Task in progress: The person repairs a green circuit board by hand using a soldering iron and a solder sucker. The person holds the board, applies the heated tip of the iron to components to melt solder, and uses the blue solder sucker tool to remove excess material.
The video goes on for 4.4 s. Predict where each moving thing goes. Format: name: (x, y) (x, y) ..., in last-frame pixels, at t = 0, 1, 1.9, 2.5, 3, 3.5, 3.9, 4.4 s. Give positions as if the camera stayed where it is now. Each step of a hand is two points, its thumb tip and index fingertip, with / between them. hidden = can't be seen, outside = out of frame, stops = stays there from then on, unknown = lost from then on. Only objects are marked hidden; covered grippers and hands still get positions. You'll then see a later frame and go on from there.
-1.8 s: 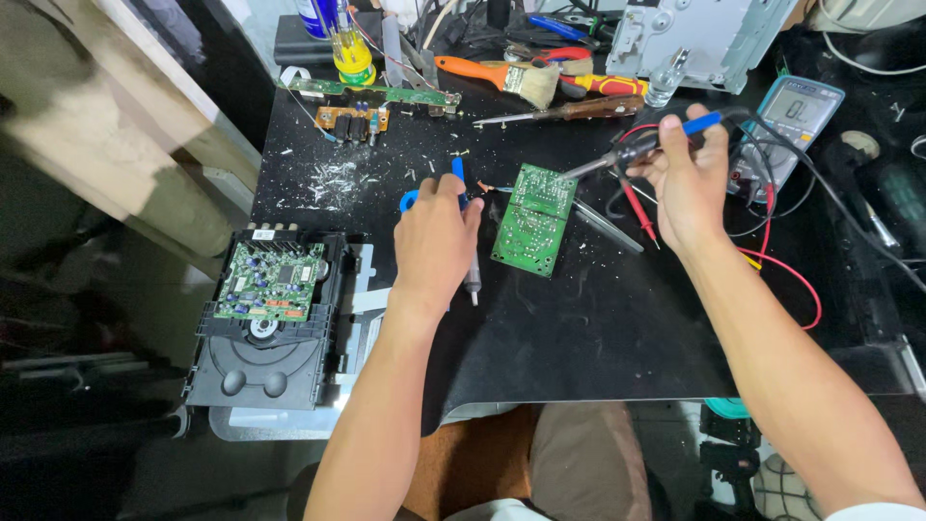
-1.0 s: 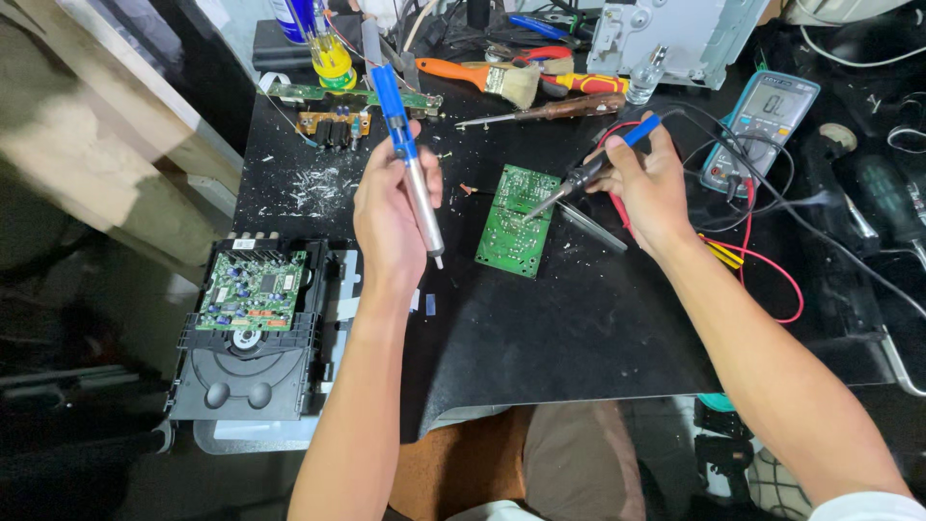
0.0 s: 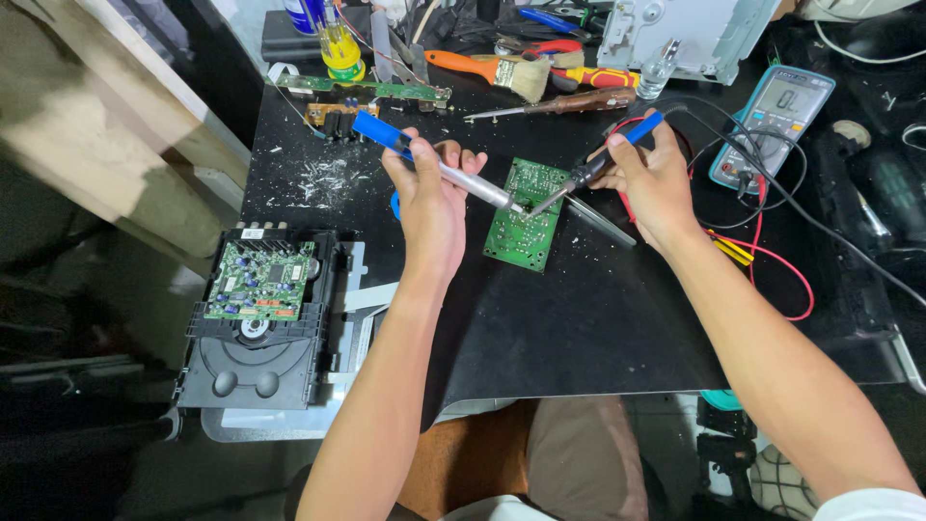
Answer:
blue-handled soldering iron: (600, 161) (597, 164) (608, 149) (603, 150) (603, 148) (604, 147) (608, 117) (483, 141)
blue and silver solder sucker: (438, 168) (452, 165) (358, 162) (343, 168) (345, 167) (342, 167) (345, 170) (350, 176)
left hand: (417, 142)/(421, 129) (443, 143)/(445, 129) (255, 155)/(358, 165) (322, 152)/(341, 161) (324, 154)/(344, 163) (323, 157)/(340, 164) (289, 157)/(322, 166) (278, 166)/(317, 173)
right hand: (616, 137)/(622, 125) (613, 139)/(625, 119) (629, 123)/(661, 97) (629, 122)/(661, 92) (626, 121)/(659, 90) (631, 122)/(659, 91) (617, 121)/(630, 105) (464, 201)/(460, 178)

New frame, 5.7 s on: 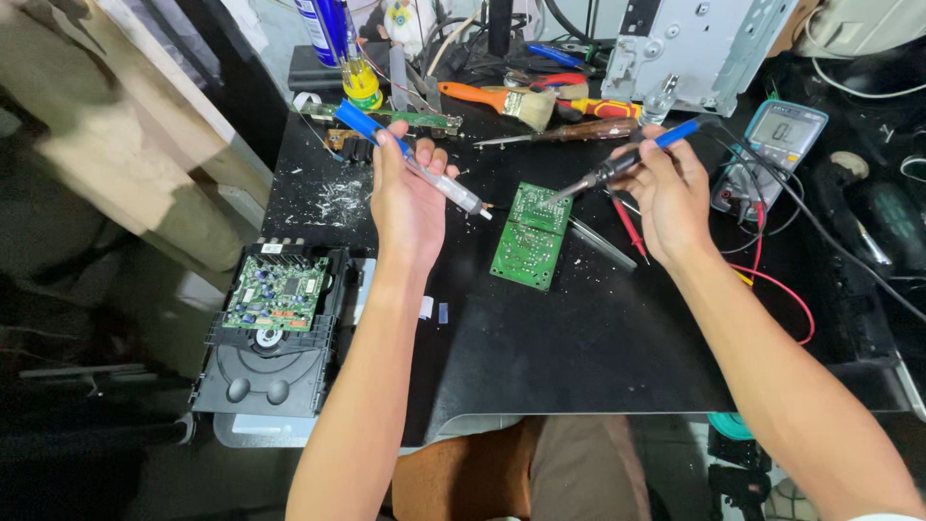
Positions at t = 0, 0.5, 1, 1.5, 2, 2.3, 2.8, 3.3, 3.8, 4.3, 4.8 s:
blue-handled soldering iron: (627, 161) (613, 183) (610, 182) (607, 185) (607, 185) (607, 183) (611, 187) stops
blue and silver solder sucker: (412, 161) (444, 172) (452, 175) (459, 181) (451, 179) (439, 175) (420, 204) (464, 208) (477, 214) stops
blue solder wire spool: (424, 223) (424, 223) (424, 223) (424, 223) (427, 222) (428, 222) (430, 222) (490, 219) (503, 221) stops
left hand: (378, 135)/(404, 123) (425, 146)/(439, 150) (429, 147)/(450, 153) (441, 151)/(458, 164) (430, 151)/(448, 162) (426, 142)/(439, 156) (450, 235)/(415, 203) (489, 241)/(489, 199) (501, 243)/(502, 203) stops
right hand: (647, 143)/(645, 128) (628, 162)/(629, 139) (626, 163)/(627, 142) (622, 164)/(622, 151) (621, 163)/(619, 153) (622, 162)/(620, 152) (631, 162)/(629, 149) (629, 165)/(626, 153) (627, 167)/(627, 153) stops

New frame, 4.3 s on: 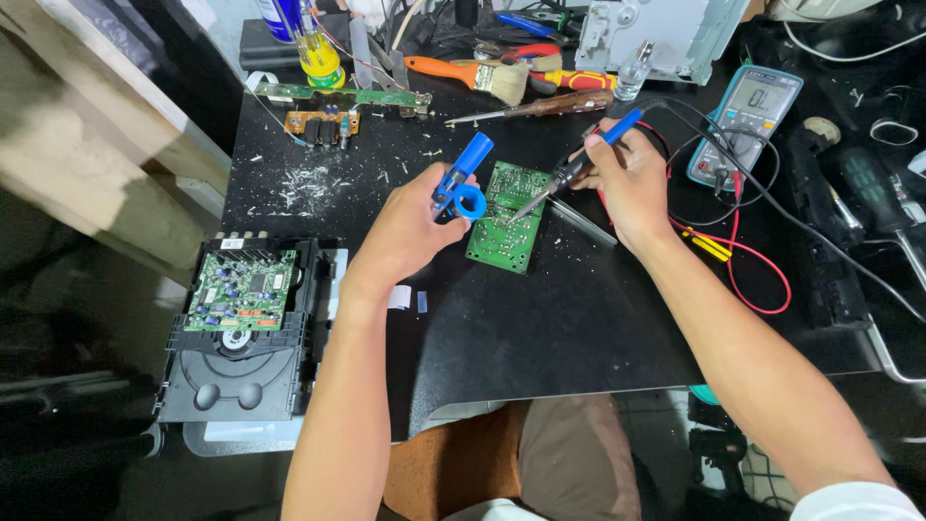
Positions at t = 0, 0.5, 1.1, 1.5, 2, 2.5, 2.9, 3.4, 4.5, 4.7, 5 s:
blue and silver solder sucker: (443, 197) (446, 199) (448, 199) (432, 190) (410, 189) (398, 171) (373, 138) (430, 149) (441, 154) stops
blue solder wire spool: (467, 203) (471, 204) (471, 207) (457, 199) (425, 205) (403, 219) stops
left hand: (468, 224)/(467, 184) (472, 226)/(471, 187) (472, 227)/(471, 189) (462, 223)/(458, 176) (439, 230)/(432, 185) (442, 195)/(416, 167) (354, 120)/(372, 84) (415, 120)/(433, 117) (437, 128)/(449, 131) stops

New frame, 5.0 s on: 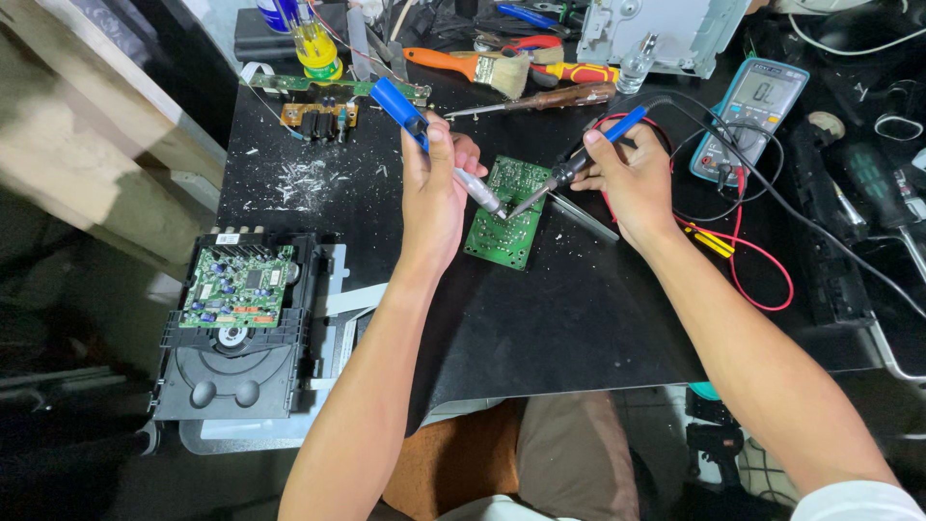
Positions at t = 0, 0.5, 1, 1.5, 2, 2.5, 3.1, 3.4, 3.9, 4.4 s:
blue-handled soldering iron: (582, 158) (582, 157) (587, 153) (586, 152) (588, 154) (595, 140) (604, 128) (609, 114) (620, 103) (571, 125)
blue and silver solder sucker: (440, 152) (460, 153) (326, 158) (278, 163) (313, 149) (404, 177) (436, 221) (430, 209) (450, 222) (480, 196)
left hand: (436, 126)/(447, 129) (457, 132)/(469, 131) (222, 142)/(328, 157) (266, 136)/(313, 156) (315, 122)/(324, 118) (398, 127)/(412, 124) (475, 188)/(460, 178) (446, 177)/(433, 156) (466, 201)/(431, 167) (533, 274)/(475, 177)
right hand: (593, 135)/(598, 134) (591, 135)/(597, 132) (604, 127)/(609, 118) (600, 128)/(608, 114) (605, 126)/(611, 114) (616, 116)/(613, 116) (640, 105)/(618, 117) (654, 99)/(632, 98) (640, 106)/(633, 89) (545, 196)/(563, 157)

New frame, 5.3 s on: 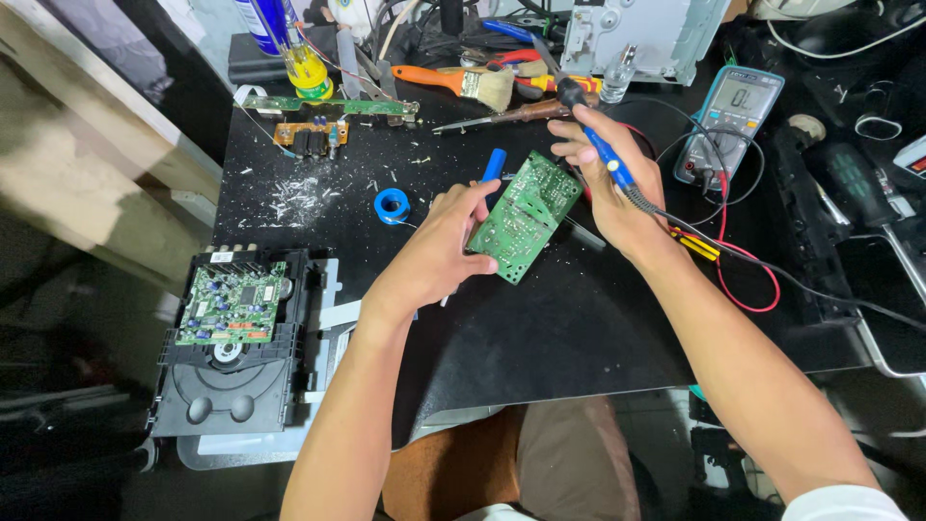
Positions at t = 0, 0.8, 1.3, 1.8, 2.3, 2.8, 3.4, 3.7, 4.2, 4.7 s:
blue-handled soldering iron: (582, 113) (567, 126) (579, 139) (606, 141) (606, 153) (602, 166) (604, 168) (605, 170) (598, 174) (595, 172)
blue and silver solder sucker: (475, 217) (475, 217) (475, 217) (475, 217) (475, 217) (454, 251) (467, 271) (472, 270) stops
left hand: (495, 273)/(500, 189) (491, 272)/(495, 211) (499, 277)/(478, 221) (501, 284)/(488, 215) (500, 283)/(515, 199) (528, 272)/(495, 186) (535, 267)/(472, 170) (532, 265)/(467, 169) (531, 263)/(463, 171) (532, 264)/(458, 175)
right hand: (588, 151)/(580, 107) (568, 163)/(563, 121) (578, 158)/(574, 129) (649, 120)/(615, 129) (627, 142)/(622, 135) (617, 160)/(614, 149) (608, 154)/(611, 153) (607, 152)/(608, 156) (600, 156)/(598, 164) (595, 156)/(595, 165)

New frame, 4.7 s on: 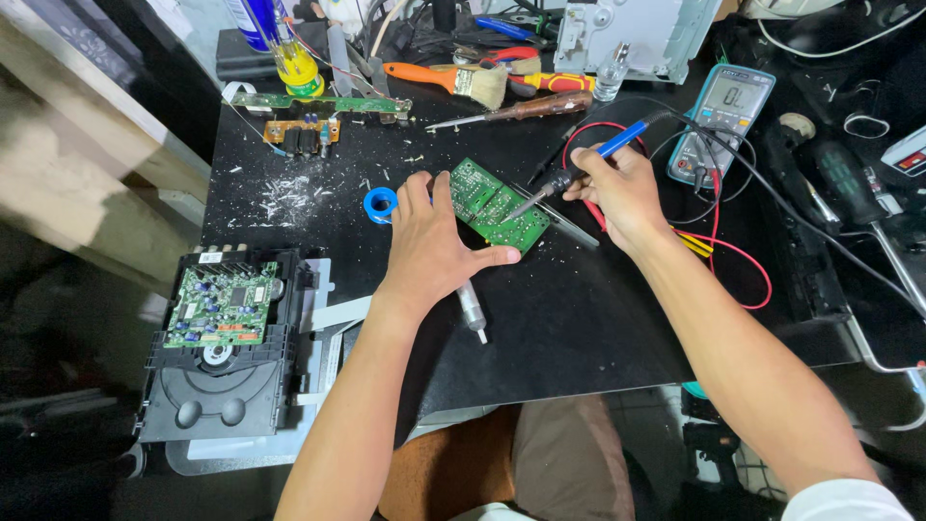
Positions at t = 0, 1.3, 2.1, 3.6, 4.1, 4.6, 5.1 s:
blue-handled soldering iron: (579, 169) (584, 172) (579, 173) (534, 146) (534, 155) (537, 152) (530, 155)
blue and silver solder sucker: (462, 272) (462, 272) (462, 272) (462, 272) (407, 270) (417, 282) (432, 293)
green circuit board with brown component side: (496, 208) (498, 208) (498, 208) (440, 152) (396, 146) (404, 156) (420, 161)
metal tweezers: (567, 226) (567, 226) (567, 226) (507, 199) (516, 170) (517, 162) (501, 178)
left hand: (517, 261)/(442, 175) (513, 265)/(446, 172) (514, 267)/(450, 175) (436, 201)/(413, 132) (322, 155)/(428, 141) (334, 157)/(438, 141) (372, 164)/(443, 149)
right hand: (578, 153)/(579, 162) (583, 152)/(584, 161) (579, 154)/(579, 166) (519, 203)/(527, 175) (530, 204)/(519, 186) (522, 183)/(524, 173) (496, 202)/(515, 179)

